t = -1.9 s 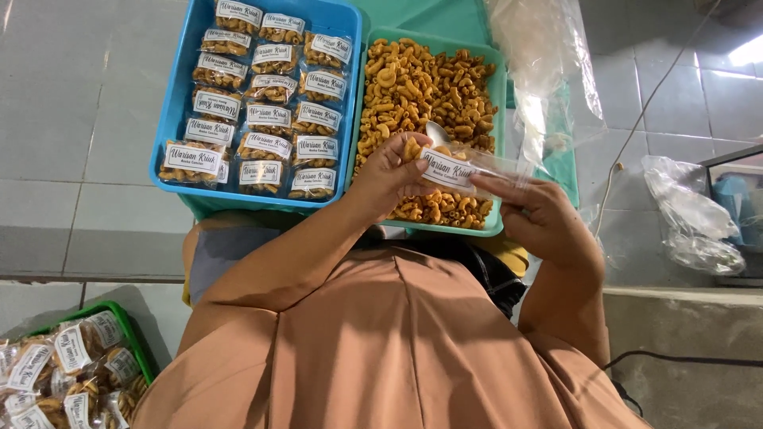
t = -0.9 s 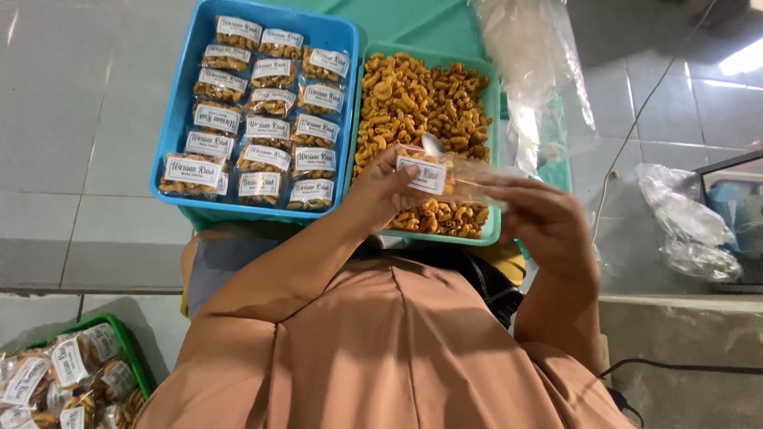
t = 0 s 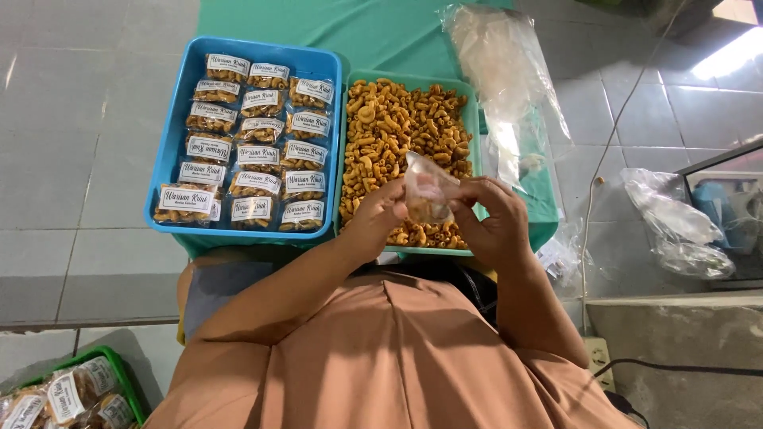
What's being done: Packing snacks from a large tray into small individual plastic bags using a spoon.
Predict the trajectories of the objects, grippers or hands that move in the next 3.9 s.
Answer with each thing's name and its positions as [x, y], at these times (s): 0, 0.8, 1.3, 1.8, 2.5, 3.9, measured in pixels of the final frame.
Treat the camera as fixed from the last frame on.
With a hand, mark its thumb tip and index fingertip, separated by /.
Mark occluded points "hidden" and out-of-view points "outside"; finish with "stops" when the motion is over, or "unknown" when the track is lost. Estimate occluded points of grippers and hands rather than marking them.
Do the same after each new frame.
labeled clear snack packet: [429, 197] [428, 219] [422, 232] [418, 242] [428, 232] [420, 247]
left hand: [408, 202]/[430, 180] [409, 202]/[416, 215] [419, 217]/[423, 214] [414, 216]/[430, 207] [419, 218]/[427, 208] [403, 214]/[419, 221]
right hand: [451, 198]/[453, 195] [422, 212]/[430, 189] [433, 220]/[439, 214] [438, 226]/[435, 224] [440, 222]/[439, 212] [447, 233]/[435, 231]

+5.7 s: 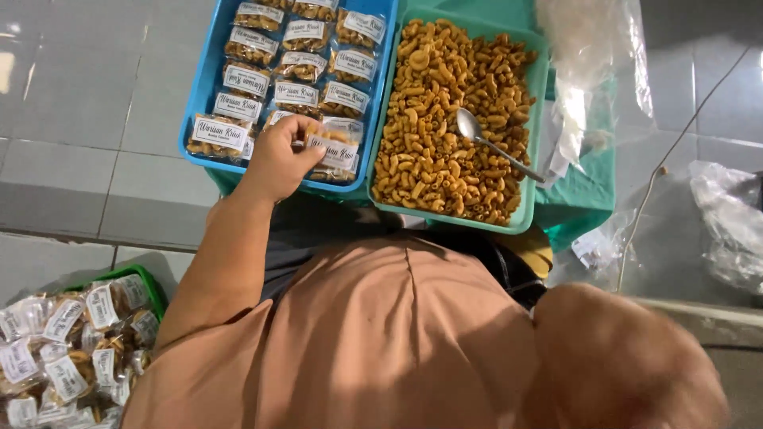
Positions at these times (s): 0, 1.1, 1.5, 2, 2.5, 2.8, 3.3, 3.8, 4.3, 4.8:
labeled clear snack packet: [334, 149] [353, 165] [348, 167] hidden hidden hidden [340, 165] stops
small unlabeled clear plastic bag: hidden hidden hidden hidden hidden [598, 104] [625, 96] [442, 123] [425, 131] [423, 125]
left hand: [323, 148]/[321, 130] [326, 165]/[334, 139] [333, 158]/[340, 136] [359, 164]/[365, 146] [367, 170]/[373, 153] [371, 174]/[376, 156] [389, 174]/[398, 156] [443, 141]/[450, 113] [399, 119]/[427, 106] [439, 146]/[440, 127]
right hand: [676, 365]/[695, 371] [676, 293]/[707, 321] [559, 150]/[568, 127] [545, 134]/[552, 123] [562, 127]/[565, 122] [574, 123]/[581, 113] [612, 112]/[607, 103] [426, 169]/[434, 144] [451, 159]/[463, 123] [458, 149]/[454, 157]

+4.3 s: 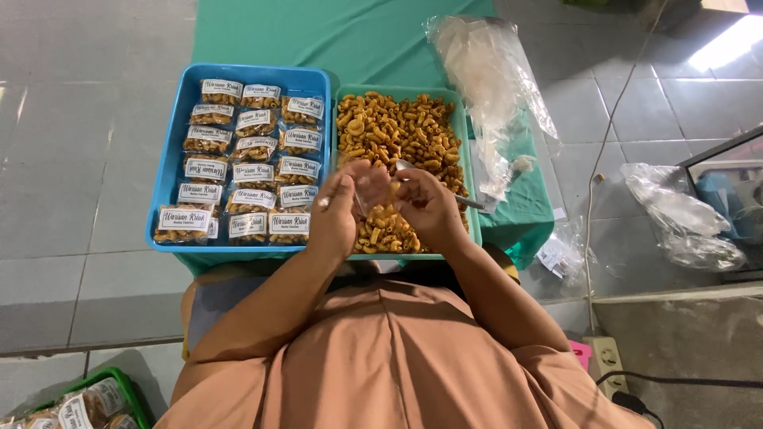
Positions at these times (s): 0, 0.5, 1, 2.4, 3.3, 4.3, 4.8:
small unlabeled clear plastic bag: [367, 185] [366, 179] [358, 179] [393, 226] [383, 250] [389, 255] [394, 238]
left hand: [342, 179]/[364, 164] [383, 195]/[381, 179] [382, 185]/[381, 208] [395, 213]/[401, 199] [379, 193]/[391, 208] [398, 210]/[411, 205] [412, 234]/[420, 224]
right hand: [397, 204]/[400, 172] [400, 194]/[398, 201] [399, 200]/[395, 184] [401, 210]/[399, 190] [385, 212]/[379, 204] [392, 244]/[402, 235] [396, 258]/[410, 256]

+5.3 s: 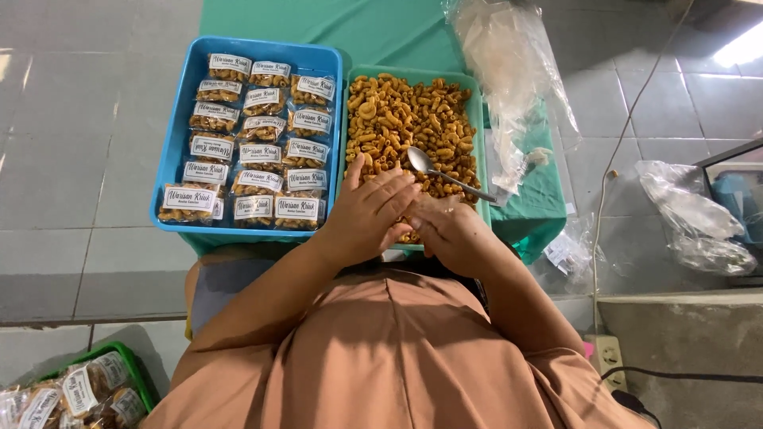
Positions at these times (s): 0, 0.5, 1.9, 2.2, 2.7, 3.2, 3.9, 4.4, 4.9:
small unlabeled clear plastic bag: [411, 210] [402, 209] [414, 187] [409, 191] [397, 200] [402, 188] [382, 163] [375, 158] [372, 155]
left hand: [416, 224]/[420, 187] [401, 197]/[410, 177] [383, 195]/[385, 161] [410, 218]/[402, 169] [389, 195]/[392, 164] [403, 200]/[386, 173] [388, 190]/[364, 164] [376, 188]/[356, 165] [375, 188]/[353, 164]
right hand: [401, 226]/[409, 246] [409, 227]/[387, 196] [453, 199]/[433, 170] [428, 203]/[407, 173] [416, 222]/[394, 181] [443, 207]/[424, 170] [454, 180]/[456, 170] [469, 183]/[470, 182] [470, 194]/[471, 189]

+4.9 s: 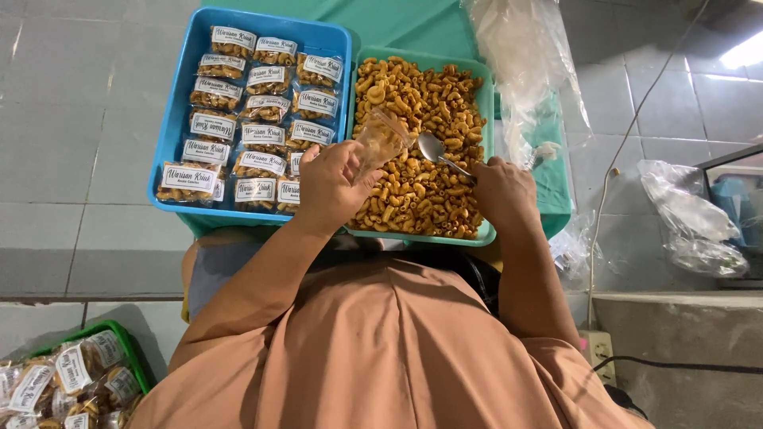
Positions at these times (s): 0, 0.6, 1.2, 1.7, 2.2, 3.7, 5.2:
small unlabeled clear plastic bag: [380, 141] [382, 146] [385, 147] [383, 147] [386, 139] [415, 143] [401, 142]
metal spoon: [453, 164] [455, 148] [471, 134] [473, 141] [472, 148] [493, 148] [492, 140]
left hand: [382, 175]/[360, 149] [385, 178]/[365, 153] [384, 180]/[366, 156] [379, 176]/[358, 151] [380, 165]/[359, 146] [410, 163]/[396, 147] [389, 163]/[377, 148]
right hand: [476, 186]/[477, 180] [482, 158]/[484, 141] [489, 142]/[482, 144] [501, 137]/[482, 147] [509, 139]/[489, 144] [521, 136]/[496, 140] [563, 125]/[539, 133]

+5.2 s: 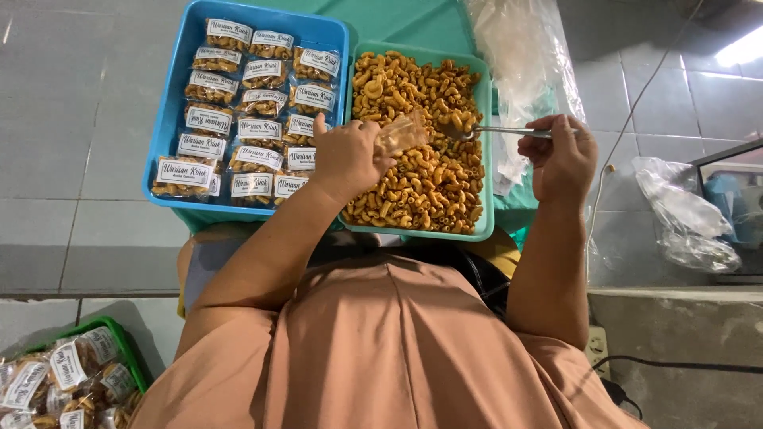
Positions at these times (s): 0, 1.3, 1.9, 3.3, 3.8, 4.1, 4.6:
small unlabeled clear plastic bag: [399, 136] [393, 146] [413, 149] [401, 142] [400, 147] [401, 149] [414, 150]
metal spoon: [492, 129] [463, 161] [465, 146] [503, 219] [477, 191] [474, 178] [500, 136]
left hand: [387, 157]/[374, 142] [383, 172]/[365, 154] [403, 173]/[387, 159] [401, 172]/[379, 147] [401, 177]/[379, 152] [395, 177]/[380, 151] [410, 178]/[390, 156]
right hand: [561, 118]/[537, 126] [522, 139]/[502, 149] [508, 134]/[487, 142] [526, 181]/[523, 204] [509, 164]/[494, 178] [536, 155]/[515, 165] [581, 112]/[546, 124]

